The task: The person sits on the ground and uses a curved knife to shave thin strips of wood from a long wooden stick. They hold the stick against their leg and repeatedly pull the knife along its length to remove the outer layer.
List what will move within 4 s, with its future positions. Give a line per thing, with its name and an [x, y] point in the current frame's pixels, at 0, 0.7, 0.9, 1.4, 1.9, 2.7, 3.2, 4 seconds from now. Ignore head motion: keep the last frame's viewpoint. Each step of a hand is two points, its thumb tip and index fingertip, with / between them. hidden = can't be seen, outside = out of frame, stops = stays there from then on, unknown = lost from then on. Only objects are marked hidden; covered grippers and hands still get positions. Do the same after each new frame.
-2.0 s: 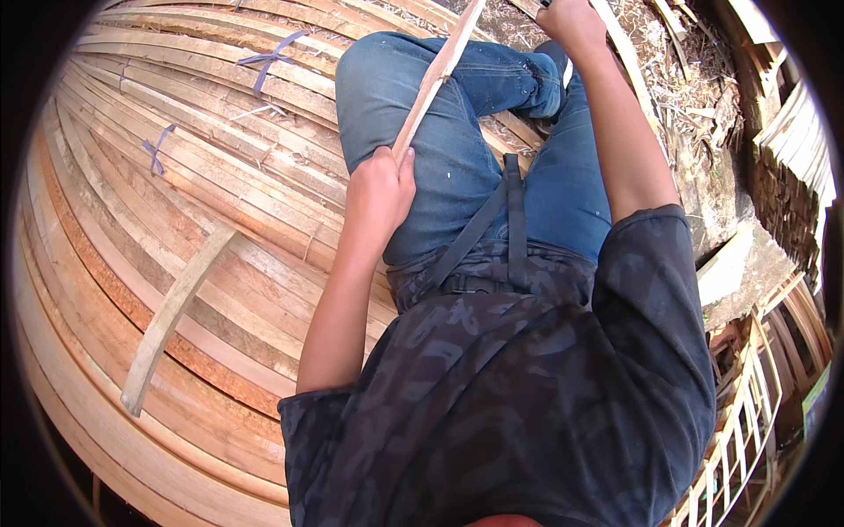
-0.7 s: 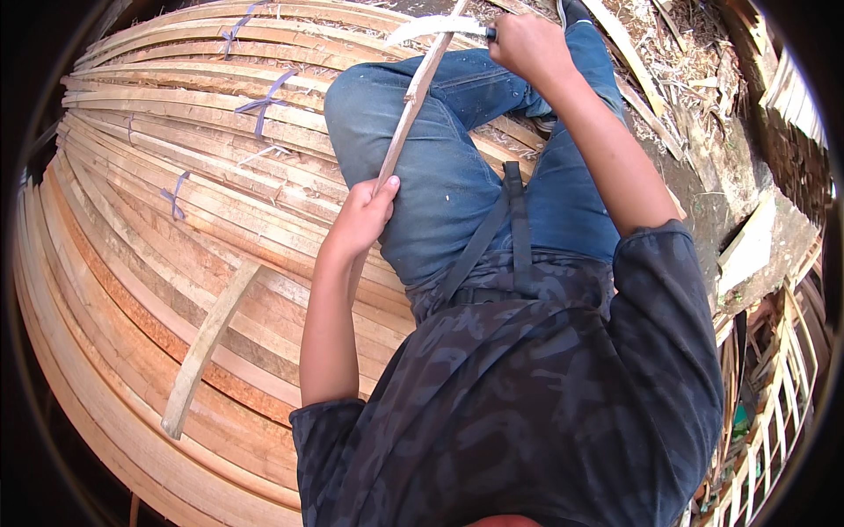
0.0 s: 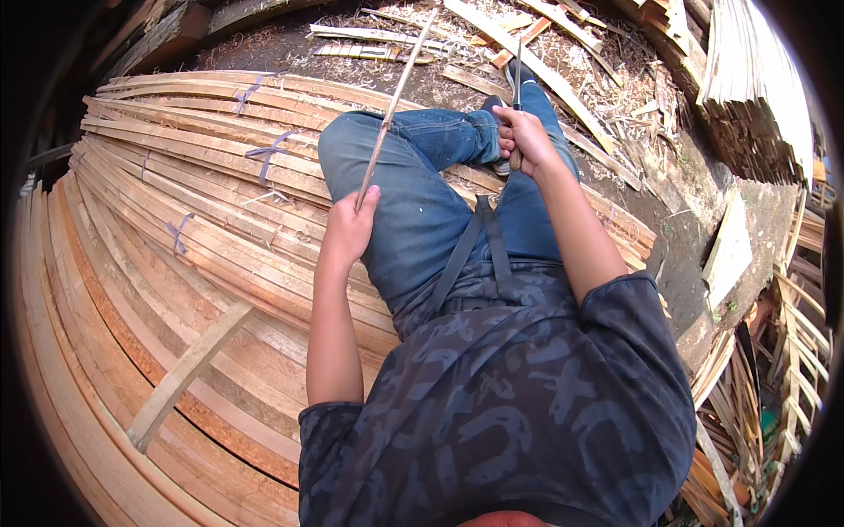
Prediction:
long carved wooden stick: [384, 129] [492, 54] [509, 96] [505, 136] [507, 136] [492, 148] stops
curved knife: [518, 79] [695, 105] [666, 97] [565, 118] [549, 128] [562, 123] [573, 117] [565, 117]
left hand: [375, 186]/[366, 217] [417, 123]/[374, 121] [439, 152]/[402, 148] [452, 185]/[416, 185] [461, 172]/[422, 181] [452, 178]/[414, 183] [454, 174]/[416, 179] [456, 182]/[421, 186]
right hand: [493, 109]/[504, 120] [682, 130]/[661, 141] [649, 133]/[646, 138] [572, 165]/[578, 151] [568, 159]/[574, 154] [584, 156]/[593, 155] [599, 142]/[614, 148] [589, 160]/[599, 152]

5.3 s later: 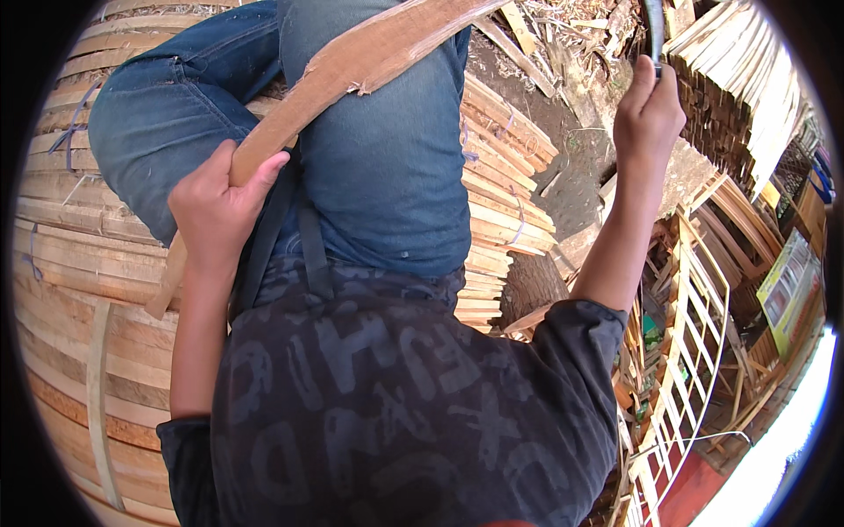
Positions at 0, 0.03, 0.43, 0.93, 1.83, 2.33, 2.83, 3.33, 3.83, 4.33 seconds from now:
long carved wooden stick: [346, 66] [342, 70] [347, 78] [344, 67] [343, 62] [349, 57] [345, 53] [328, 52] [357, 31] [360, 32]
curved knife: [654, 24] [689, 27] [550, 57] [440, 55] [462, 49] [515, 34] [641, 12] [588, 11] [593, 10] [586, 7]
left hand: [284, 158]/[234, 180] [284, 158]/[234, 179] [293, 162]/[245, 169] [288, 157]/[256, 160] [269, 157]/[230, 195] [270, 153]/[229, 196] [252, 137]/[215, 194] [236, 129]/[206, 193] [255, 108]/[215, 178] [259, 103]/[219, 172]
right hand: [639, 59]/[637, 78] [672, 69]/[664, 88] [542, 118]/[542, 127] [469, 122]/[496, 122] [481, 120]/[500, 125] [533, 84]/[554, 90] [625, 56]/[618, 79] [582, 53]/[602, 76] [568, 59]/[590, 80] [601, 43]/[623, 69]

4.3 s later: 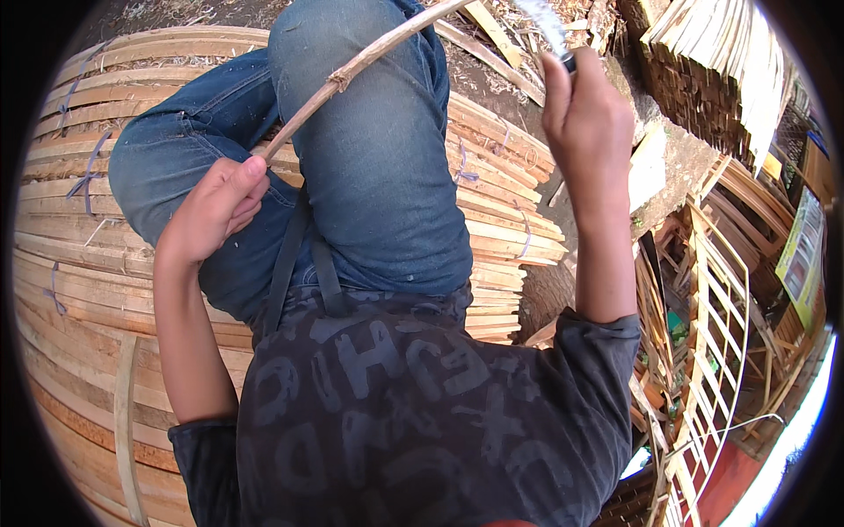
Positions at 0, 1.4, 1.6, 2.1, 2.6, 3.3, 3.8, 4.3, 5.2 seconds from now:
long carved wooden stick: [340, 79] [360, 53] [362, 50] [358, 49] [362, 50] [373, 45] [374, 56] [382, 59] [386, 55]
curved knife: [543, 20] [421, 26] [423, 23] [615, 29] [499, 39] [580, 22] [479, 9] [566, 9] [597, 17]
left hand: [260, 151]/[232, 212] [278, 149]/[265, 180] [280, 151]/[275, 154] [283, 153]/[278, 155] [286, 155]/[280, 164] [294, 149]/[284, 157] [300, 154]/[279, 169] [305, 154]/[285, 165] [308, 149]/[295, 158]
right hand: [561, 53]/[588, 74] [458, 113]/[475, 94] [463, 102]/[484, 89] [615, 92]/[618, 92] [519, 112]/[529, 106] [576, 62]/[583, 57] [523, 62]/[538, 54] [556, 54]/[569, 50] [577, 34]/[587, 32]

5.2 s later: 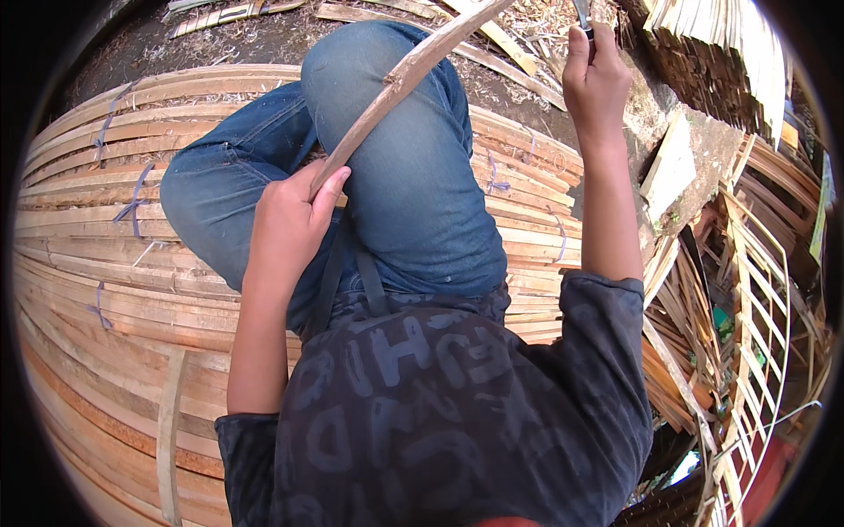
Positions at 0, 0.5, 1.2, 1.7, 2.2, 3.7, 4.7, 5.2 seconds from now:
long carved wooden stick: [401, 80] [412, 84] [402, 71] [415, 68] [396, 98] [401, 105] [402, 104] [400, 117]
curved knife: [582, 13] [506, 18] [551, 18] [612, 15] [424, 85] [561, 65] [673, 89] [464, 73]
left hand: [344, 169]/[334, 178] [347, 170]/[334, 178] [348, 168]/[336, 185] [355, 163]/[342, 180] [341, 181]/[320, 202] [338, 186]/[324, 204] [342, 184]/[324, 210] [348, 197]/[319, 215]
right hand: [568, 34]/[577, 30] [531, 67]/[540, 59] [562, 47]/[574, 53] [592, 30]/[600, 39] [449, 138]/[461, 131] [572, 118]/[577, 121] [658, 129]/[647, 140] [501, 134]/[516, 130]

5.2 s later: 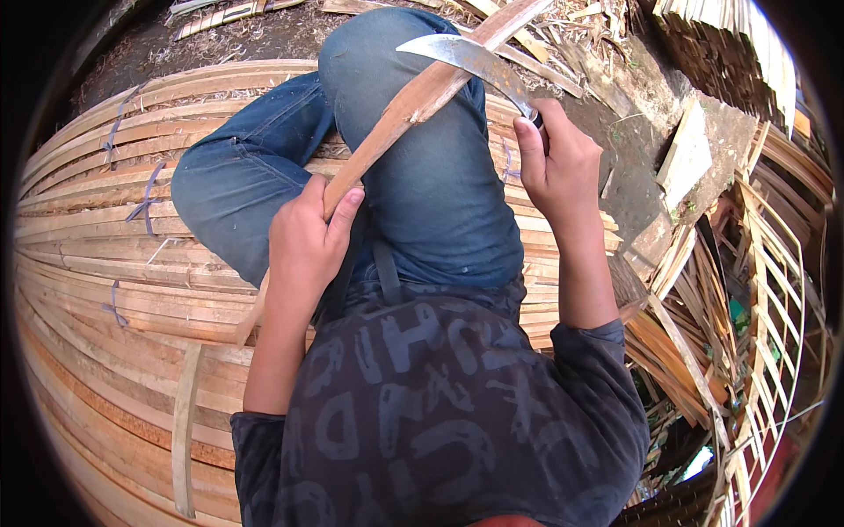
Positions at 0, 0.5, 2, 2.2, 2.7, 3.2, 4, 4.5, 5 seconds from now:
long carved wooden stick: [411, 104] [421, 95] [429, 71] [410, 75] [425, 68] [410, 77] [382, 94] [361, 134] [374, 126]
curved knife: [475, 58] [588, 13] [598, 9] outside [606, 10] [637, 10] [441, 101] [485, 82] [527, 83]
left hand: [361, 186]/[332, 205] [367, 183]/[336, 204] [358, 154]/[341, 202] [356, 153]/[342, 199] [356, 148]/[341, 198] [359, 151]/[344, 202] [322, 183]/[294, 212] [306, 212]/[266, 223] [320, 195]/[281, 205]
right hand: [515, 119]/[530, 115] [606, 54]/[624, 59] [593, 20]/[616, 28] [582, 21]/[602, 22] [592, 26]/[614, 30] [614, 33]/[631, 26] [474, 170]/[485, 144] [480, 146]/[490, 131] [507, 141]/[499, 134]

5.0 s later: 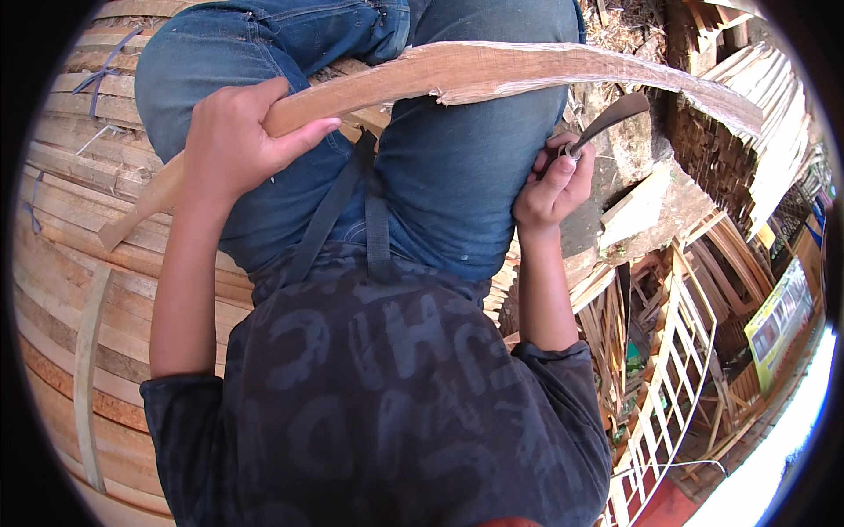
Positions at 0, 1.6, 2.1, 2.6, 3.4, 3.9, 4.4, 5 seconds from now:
long carved wooden stick: [435, 72] [461, 46] [458, 46] [433, 41] outside hidden hidden outside
curved knife: [609, 117] [580, 71] [718, 187] [617, 81] [565, 46] [569, 48] [796, 212] [770, 254]
left hand: [334, 122]/[274, 117] [288, 124]/[264, 111] [290, 129]/[262, 116] [284, 117]/[260, 112] [298, 94]/[265, 99] unknown
right hand: [570, 158]/[549, 142] [566, 118]/[576, 123] [679, 206]/[657, 211] [612, 110]/[622, 121] [536, 108]/[563, 109] [544, 94]/[556, 94] [719, 149]/[718, 124] [740, 158]/[742, 150]

